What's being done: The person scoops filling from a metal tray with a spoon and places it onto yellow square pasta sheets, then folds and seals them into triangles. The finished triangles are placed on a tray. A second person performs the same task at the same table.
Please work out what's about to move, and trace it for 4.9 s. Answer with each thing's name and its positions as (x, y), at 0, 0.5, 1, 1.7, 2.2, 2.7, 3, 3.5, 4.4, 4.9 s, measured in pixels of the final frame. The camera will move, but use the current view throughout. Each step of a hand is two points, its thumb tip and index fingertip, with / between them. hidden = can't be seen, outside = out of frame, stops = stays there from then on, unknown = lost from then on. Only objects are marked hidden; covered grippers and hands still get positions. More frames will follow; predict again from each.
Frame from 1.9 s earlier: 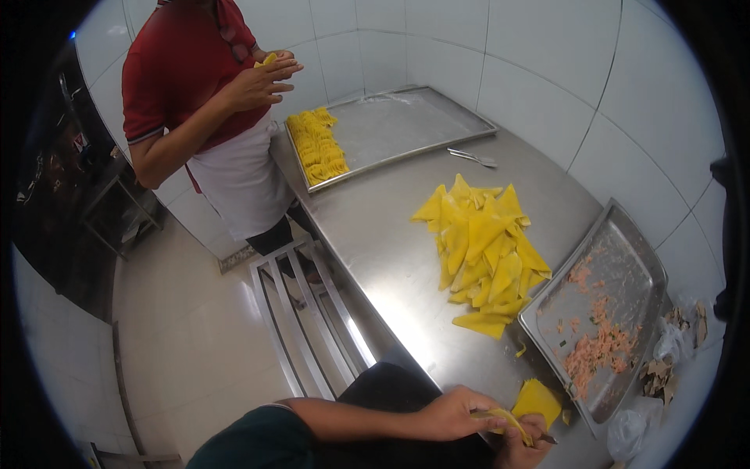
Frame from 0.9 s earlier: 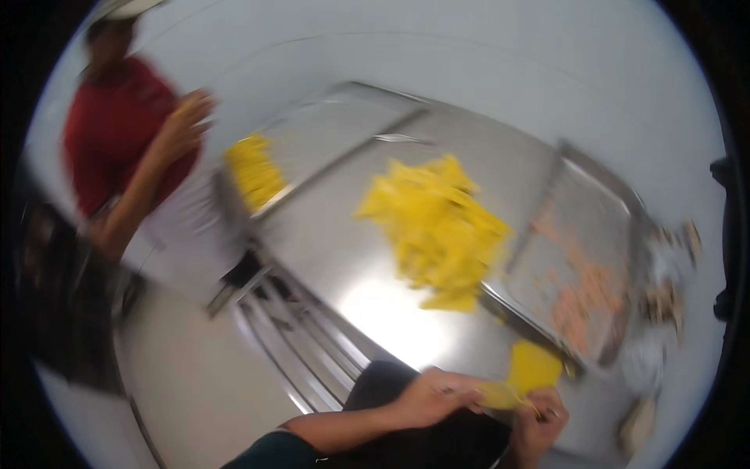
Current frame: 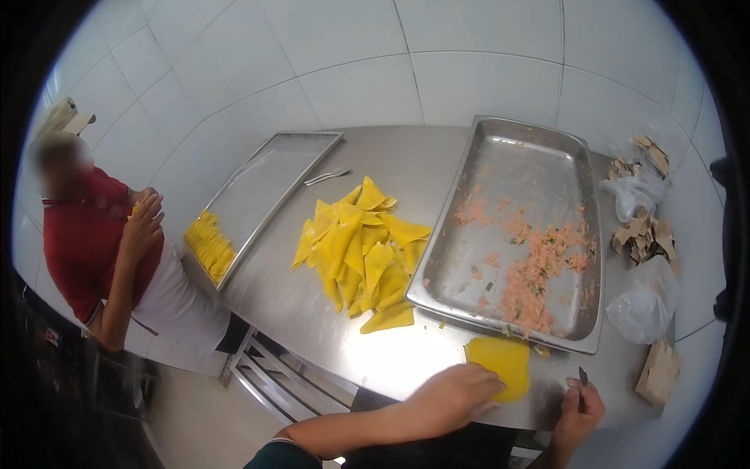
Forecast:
metal spoon: (582, 381) (583, 379) (582, 375) (581, 369) (569, 305) (546, 302) (545, 315) (531, 336) (457, 377) (439, 428)
yellow square pasta sheet: (500, 362) (500, 362) (499, 354) (462, 354) (431, 367) (432, 364) (433, 364) (457, 367) (437, 374) (447, 374)
left hand: (490, 403)/(501, 381) (510, 397)/(510, 389) (522, 395)/(514, 388) (424, 347)/(442, 352) (402, 350)/(434, 341) (402, 352)/(433, 342) (406, 349)/(436, 342) (435, 351)/(464, 348) (407, 352)/(438, 344) (415, 356)/(447, 351)
right hand: (567, 391)/(567, 385) (572, 386)/(567, 381) (575, 374)/(570, 376) (577, 385)/(581, 373) (578, 320)/(573, 307) (569, 321)/(563, 312) (567, 328)/(563, 322) (548, 347)/(541, 341) (490, 409)/(474, 384) (465, 420)/(456, 404)

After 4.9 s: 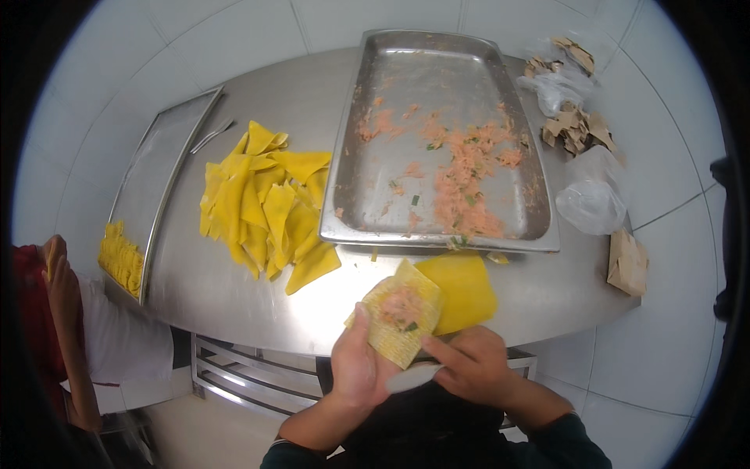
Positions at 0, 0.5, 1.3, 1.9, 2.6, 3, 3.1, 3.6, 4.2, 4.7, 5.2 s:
metal spoon: (415, 376) (433, 356) (514, 312) (522, 345) (483, 356) hidden hidden hidden (540, 270) (530, 280) (544, 262)
yellow square pasta sheet: (400, 313) (393, 331) (405, 326) (416, 337) (432, 335) (411, 315) (411, 318) (418, 313) (184, 243) stops
yellow square pasta sheet: (461, 290) (461, 290) (461, 290) (461, 290) (461, 290) (461, 290) (461, 290) (461, 290) (461, 290) (464, 282) (385, 290)
left hand: (356, 303)/(390, 286) (417, 355)/(410, 314) (367, 333)/(390, 330) (394, 345)/(406, 337) (420, 352)/(424, 334) (401, 338)/(404, 330) (402, 341)/(408, 334) (393, 338)/(397, 326) (455, 338)/(456, 311) (453, 324)/(453, 312) (322, 275)/(357, 254)
right hand: (439, 358)/(423, 344) (437, 342)/(440, 322) (435, 365)/(438, 322) (429, 353)/(427, 333) (436, 351)/(442, 339) (436, 329)/(435, 323) (435, 331)/(435, 324) (440, 322)/(437, 312) (538, 281)/(539, 279) (530, 289)/(526, 286) (552, 278)/(551, 262)

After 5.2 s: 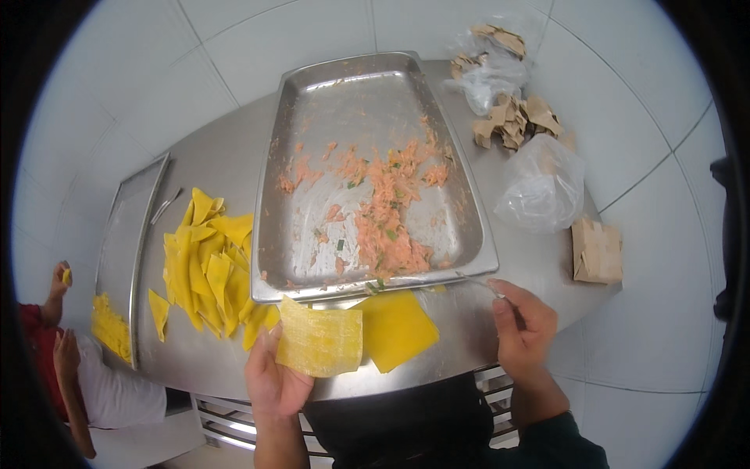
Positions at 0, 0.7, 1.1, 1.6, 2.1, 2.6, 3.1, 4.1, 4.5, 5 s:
metal spoon: (483, 284) (439, 258) (434, 261) (424, 244) (427, 264) (423, 268) (374, 332) (358, 354) (352, 335) (403, 280)
yellow square pasta sheet: (319, 339) (332, 346) (348, 343) (348, 345) (346, 344) (348, 343) (342, 351) (305, 360) (321, 348) (328, 331)
left hand: (263, 333)/(295, 307) (287, 355)/(320, 320) (321, 347)/(346, 320) (324, 346)/(351, 320) (321, 342)/(346, 316) (320, 341)/(346, 316) (313, 344)/(342, 315) (272, 357)/(296, 328) (277, 345)/(306, 311) (279, 329)/(308, 295)
right hand: (494, 299)/(492, 282) (467, 256)/(469, 260) (455, 261)/(462, 267) (447, 245)/(445, 247) (453, 264)/(461, 271) (439, 263)/(445, 265) (392, 346)/(382, 330) (407, 371)/(377, 362) (411, 358)/(378, 346) (453, 291)/(436, 273)

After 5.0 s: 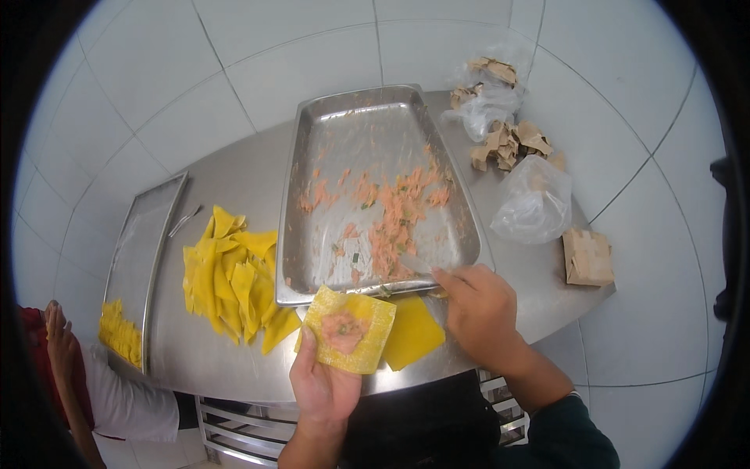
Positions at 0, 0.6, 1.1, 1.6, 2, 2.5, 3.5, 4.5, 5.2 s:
metal spoon: (412, 285) (387, 356) (405, 413) (429, 361) (440, 364) (446, 336) (453, 340) (487, 298) (424, 244)
yellow square pasta sheet: (346, 331) (357, 358) (382, 372) (388, 380) (394, 386) (391, 376) (246, 333) hidden hidden
yellow square pasta sheet: (412, 331) (412, 331) (412, 331) (412, 331) (412, 331) (412, 331) (412, 331) (404, 323) (360, 365)
left hand: (302, 329)/(327, 299) (319, 346)/(347, 324) (353, 368)/(380, 350) (392, 395)/(390, 367) (380, 397)/(379, 380) (370, 384)/(369, 364) (264, 339)/(243, 318) (406, 339)/(404, 332) (341, 371)/(354, 343)
right hand: (455, 294)/(440, 277) (430, 368)/(408, 359) (414, 387)/(396, 374) (403, 375)/(402, 366) (409, 380)/(408, 355) (397, 390)/(391, 364) (450, 349)/(451, 333) (482, 317)/(479, 307) (461, 246)/(449, 240)

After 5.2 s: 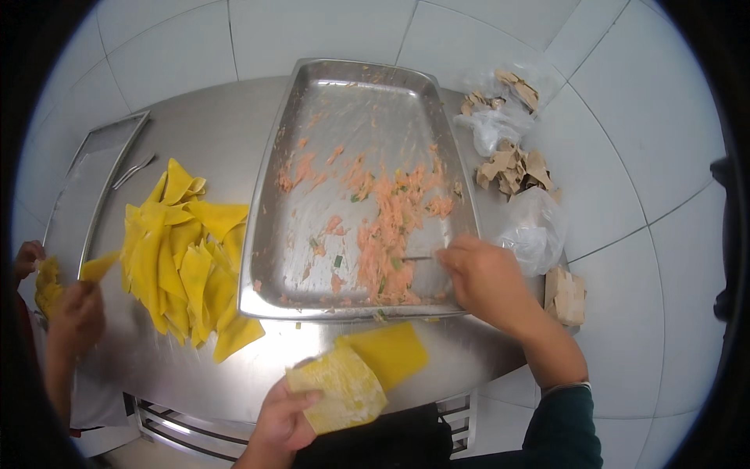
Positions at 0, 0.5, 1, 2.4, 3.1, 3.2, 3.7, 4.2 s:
metal spoon: (418, 258) (426, 286) (412, 325) (338, 391) (340, 373) (330, 373) (354, 394) (377, 445)
yellow square pasta sheet: (337, 390) (357, 375) (358, 373) (303, 372) (304, 376) (310, 377) (295, 372) (331, 399)
left hand: (312, 393)/(324, 358) (325, 364)/(354, 348) (327, 361)/(359, 341) (259, 378)/(289, 348) (255, 377)/(288, 349) (260, 376)/(293, 349) (250, 378)/(280, 350) (310, 418)/(340, 385)
right hand: (460, 269)/(447, 259) (449, 288)/(444, 284) (447, 332)/(428, 321) (387, 404)/(356, 395) (389, 389)/(365, 379) (386, 387)/(362, 376) (389, 402)/(369, 399) (372, 414)/(375, 408)

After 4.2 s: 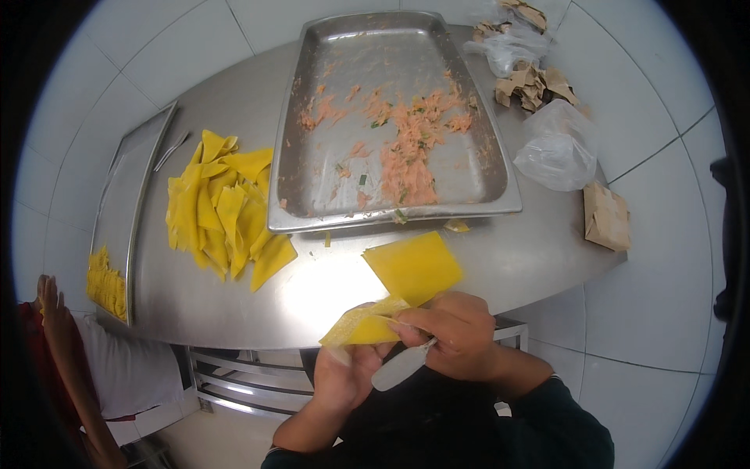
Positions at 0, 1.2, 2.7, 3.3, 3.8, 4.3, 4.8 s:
metal spoon: (402, 366) (455, 300) (423, 342) (492, 255) (502, 247) (504, 212) (425, 159)
yellow square pasta sheet: (364, 324) (402, 321) (407, 326) (162, 226) stops
yellow square pasta sheet: (412, 267) (412, 267) (412, 267) (412, 267) (417, 259) (316, 270) (343, 291)
left hand: (333, 333)/(368, 302) (374, 330)/(385, 315) (394, 344)/(395, 321) (379, 293)/(369, 261) (424, 291)/(419, 282) (275, 267)/(298, 243) (318, 305)/(327, 274)
right hand: (399, 332)/(399, 321) (402, 342)/(398, 309) (413, 338)/(413, 324) (484, 269)/(488, 254) (495, 261)/(495, 253) (516, 238)/(513, 219) (461, 171)/(451, 160)

